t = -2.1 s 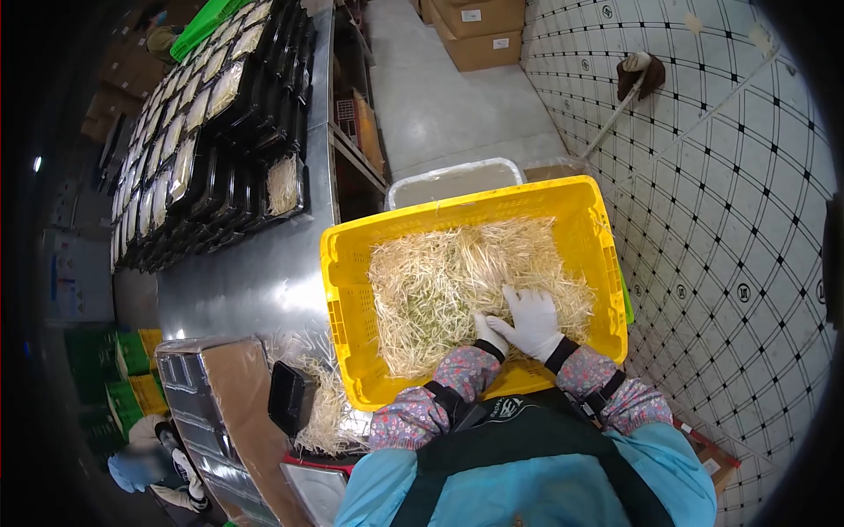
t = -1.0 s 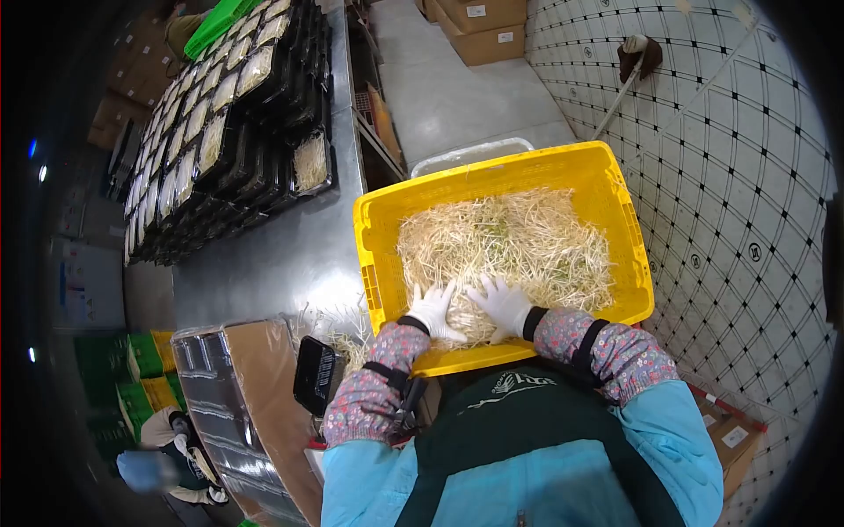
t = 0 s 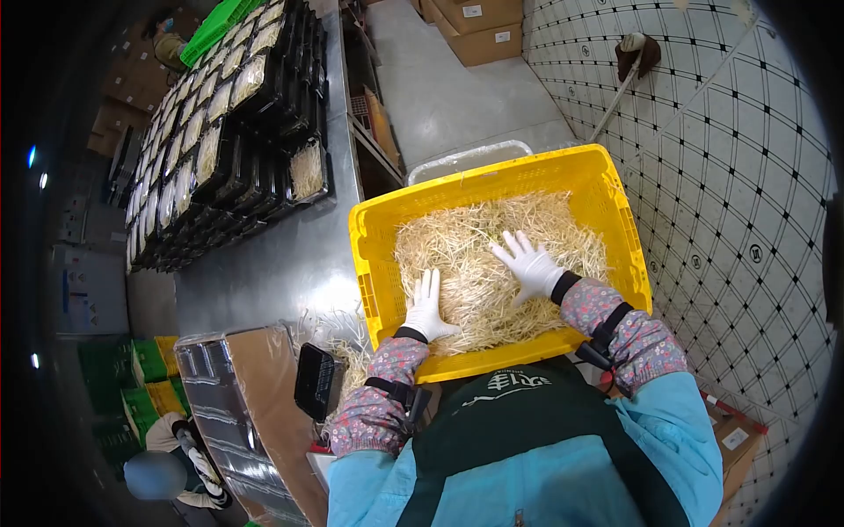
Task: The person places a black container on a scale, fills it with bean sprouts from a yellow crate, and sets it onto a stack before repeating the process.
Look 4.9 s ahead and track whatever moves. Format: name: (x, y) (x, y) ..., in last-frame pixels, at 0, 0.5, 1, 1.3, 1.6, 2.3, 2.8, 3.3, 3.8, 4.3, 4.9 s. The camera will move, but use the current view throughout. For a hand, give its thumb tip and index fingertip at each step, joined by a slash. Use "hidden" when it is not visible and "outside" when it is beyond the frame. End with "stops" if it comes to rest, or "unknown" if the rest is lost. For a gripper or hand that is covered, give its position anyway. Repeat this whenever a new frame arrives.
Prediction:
bunch of bean sprouts: (475, 289) (475, 280) (436, 253) (427, 236) (453, 275) (469, 301) (463, 285) (484, 275) (498, 273) (496, 286) (460, 313)
left hand: (457, 331)/(435, 268) (451, 316)/(435, 284) (454, 315)/(444, 279) (417, 236)/(399, 222) (447, 278)/(432, 266) (468, 331)/(437, 278) (441, 325)/(429, 307) (480, 316)/(466, 260) (482, 288)/(477, 257) (481, 309)/(471, 268) (323, 361)/(310, 349)
right hand: (517, 304)/(495, 244) (515, 272)/(507, 251) (460, 247)/(442, 219) (435, 231)/(435, 215) (450, 276)/(449, 249) (505, 310)/(465, 261) (494, 270)/(482, 251) (506, 285)/(486, 239) (523, 272)/(518, 258) (509, 272)/(496, 248) (487, 328)/(475, 271)

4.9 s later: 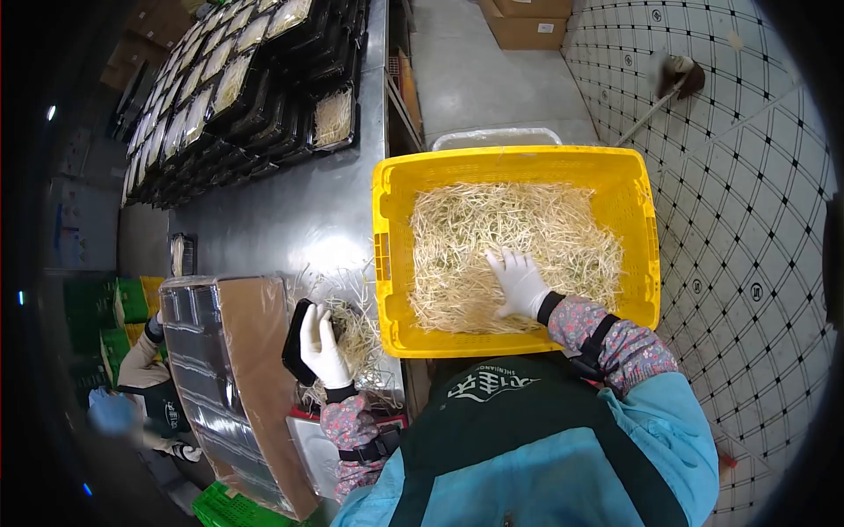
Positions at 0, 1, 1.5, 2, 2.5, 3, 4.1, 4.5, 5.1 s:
black plastic tray: (302, 341) (312, 331) (333, 325) (326, 414) (321, 464) stops
bunch of bean sprouts: (475, 290) (499, 259) (470, 257) (311, 442) (316, 475) stops
left hand: (325, 322)/(312, 307) (298, 366)/(300, 366) (324, 362)/(286, 364) (314, 459)/(299, 446) (318, 483)/(297, 482) (317, 481)/(300, 478) (320, 471)/(296, 470) (324, 488)/(289, 497) (335, 509)/(321, 508)
right hand: (500, 310)/(498, 249) (514, 277)/(509, 226) (491, 274)/(475, 235) (320, 447)/(291, 447) (333, 484)/(301, 480) (303, 450)/(297, 445) (309, 447)/(305, 443) (263, 470)/(261, 466) (297, 483)/(286, 482)

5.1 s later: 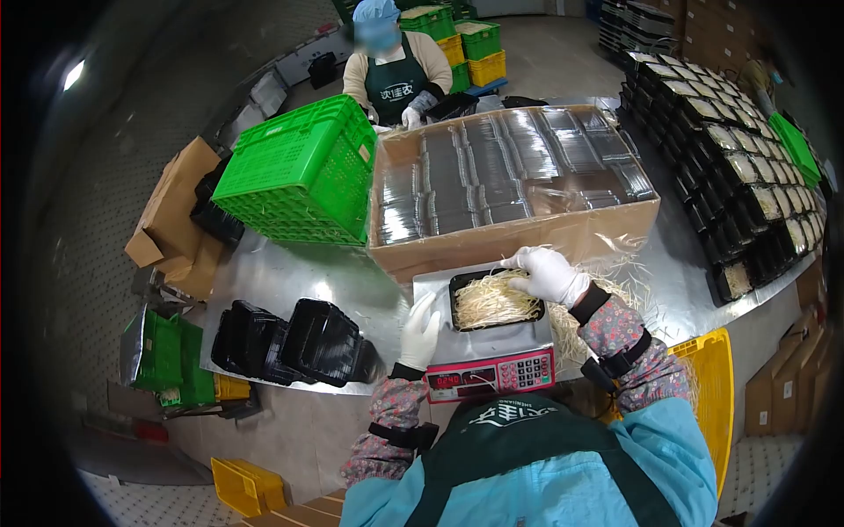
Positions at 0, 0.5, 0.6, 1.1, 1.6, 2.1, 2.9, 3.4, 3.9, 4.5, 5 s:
clear plastic lid: hidden hidden hidden hidden hidden hidden (556, 196) (577, 222) (507, 255) (494, 294) (495, 299)
left hand: (439, 316)/(433, 296) (429, 317)/(425, 299) (438, 313)/(431, 293) (472, 308)/(465, 284) (505, 309)/(498, 280) (508, 312)/(493, 277) (494, 296)/(493, 278) (442, 326)/(434, 305) (406, 288)/(398, 268) (459, 275)/(457, 258) (458, 282)/(452, 285)
right hand: (512, 284)/(503, 267) (503, 281)/(502, 275) (506, 283)/(504, 273) (490, 300)/(478, 283) (498, 292)/(501, 272) (506, 277)/(510, 255) (568, 190)/(566, 182) (608, 209)/(606, 195) (565, 243)/(562, 219) (525, 270)/(531, 261) (523, 269)/(526, 273)

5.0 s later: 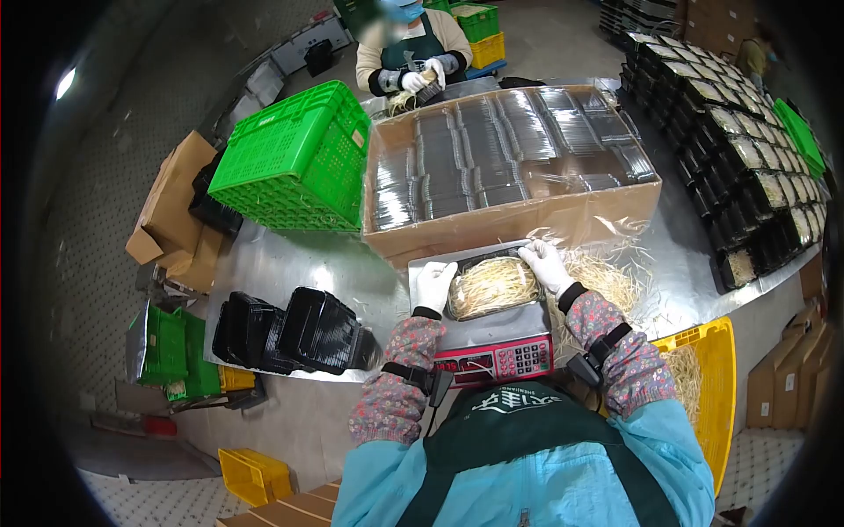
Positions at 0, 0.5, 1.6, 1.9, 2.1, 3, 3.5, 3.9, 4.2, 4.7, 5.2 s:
black plastic tray: (493, 285) (500, 277) (750, 259) stops
black plastic tray: (319, 331) (319, 331) (319, 331) (320, 333) (310, 328) (603, 271) stops
clear plastic lid: (493, 283) (497, 277) (752, 257) stops
bunch of bean sprouts: (493, 286) (500, 279) (751, 258) stops
bunch of bean sprouts: hidden hidden hidden hidden hidden hidden (641, 446) (671, 437) (688, 421) (686, 409) (656, 416)
left hand: (454, 267)/(448, 270) (466, 309)/(460, 308) (391, 286)/(374, 275) (317, 330)/(303, 329) (309, 335)/(301, 337) (632, 325)/(653, 303) (623, 433)/(660, 439) (661, 428)/(683, 426) (673, 405)/(703, 390) (637, 415)/(650, 416) (636, 414)/(673, 393)
right hand: (520, 253)/(524, 257) (544, 298)/(556, 293) (744, 280)/(739, 278) (730, 261)/(726, 255) (710, 241)/(705, 233) (708, 497)/(712, 494) (626, 464)/(654, 441) (666, 453)/(683, 431) (677, 452)/(706, 428) (639, 455)/(655, 431) (653, 439)/(681, 420)

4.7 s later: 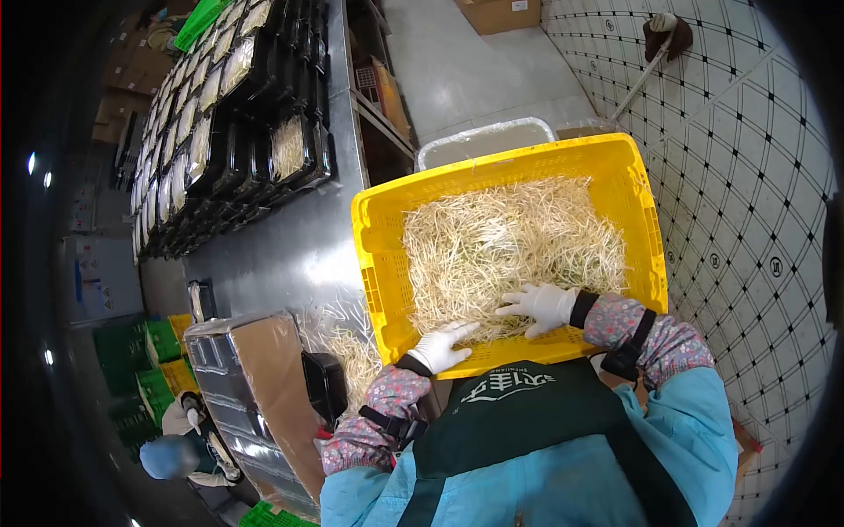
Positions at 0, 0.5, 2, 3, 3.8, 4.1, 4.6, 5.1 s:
bunch of bean sprouts: (475, 250) (482, 292) (474, 269) (471, 313) (475, 259) (468, 257) (475, 227) (497, 288)
left hand: (467, 347)/(474, 318) (474, 326)/(454, 268) (438, 275)/(430, 245) (460, 333)/(444, 291) (437, 333)/(432, 310) (465, 328)/(467, 288) (467, 217)/(448, 202) (489, 325)/(471, 268)
right hand: (524, 329)/(497, 306) (511, 300)/(491, 253) (507, 230)/(499, 192) (499, 322)/(468, 283) (518, 269)/(498, 223) (502, 265)/(473, 213) (479, 208)/(490, 191) (526, 309)/(504, 258)

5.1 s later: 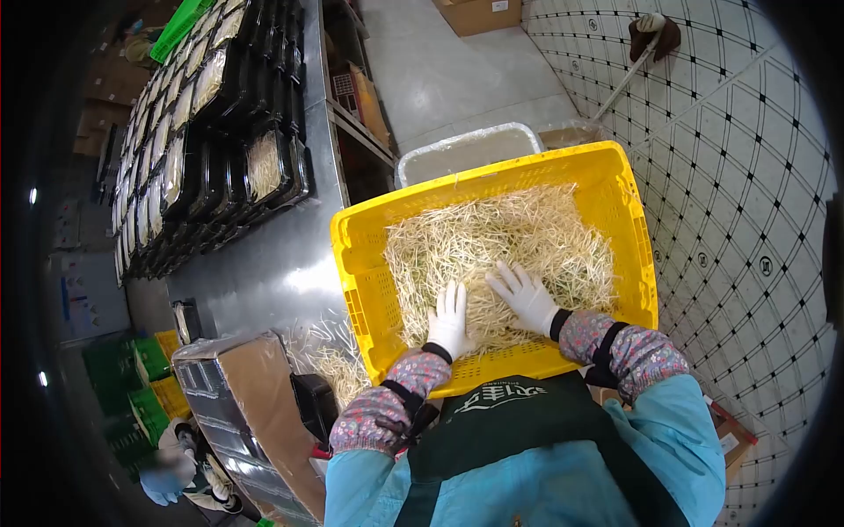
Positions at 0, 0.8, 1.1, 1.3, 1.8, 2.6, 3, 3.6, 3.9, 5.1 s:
black plastic tray: (315, 406) (315, 406) (315, 406) (315, 406) (315, 406) (314, 404) (311, 414) (334, 499) (340, 511) (339, 507)
bunch of bean sprouts: (484, 303) (476, 260) (467, 261) (465, 269) (480, 266) (470, 253) (396, 310) (331, 510) (339, 507) (336, 502)
left hand: (477, 341)/(457, 285) (452, 304)/(468, 266) (446, 310)/(422, 291) (434, 301)/(441, 300) (426, 310)/(437, 300) (305, 432)/(311, 428) (298, 438)/(295, 437) (336, 512)/(324, 506) (344, 516)/(325, 519) (344, 502)/(323, 502)
right hand: (515, 324)/(490, 275) (498, 256)/(492, 228) (486, 228)/(488, 202) (455, 268)/(469, 227) (472, 298)/(461, 246) (480, 267)/(477, 222) (428, 330)/(399, 274) (337, 508)/(316, 513) (357, 511)/(336, 512) (337, 491)/(324, 488)

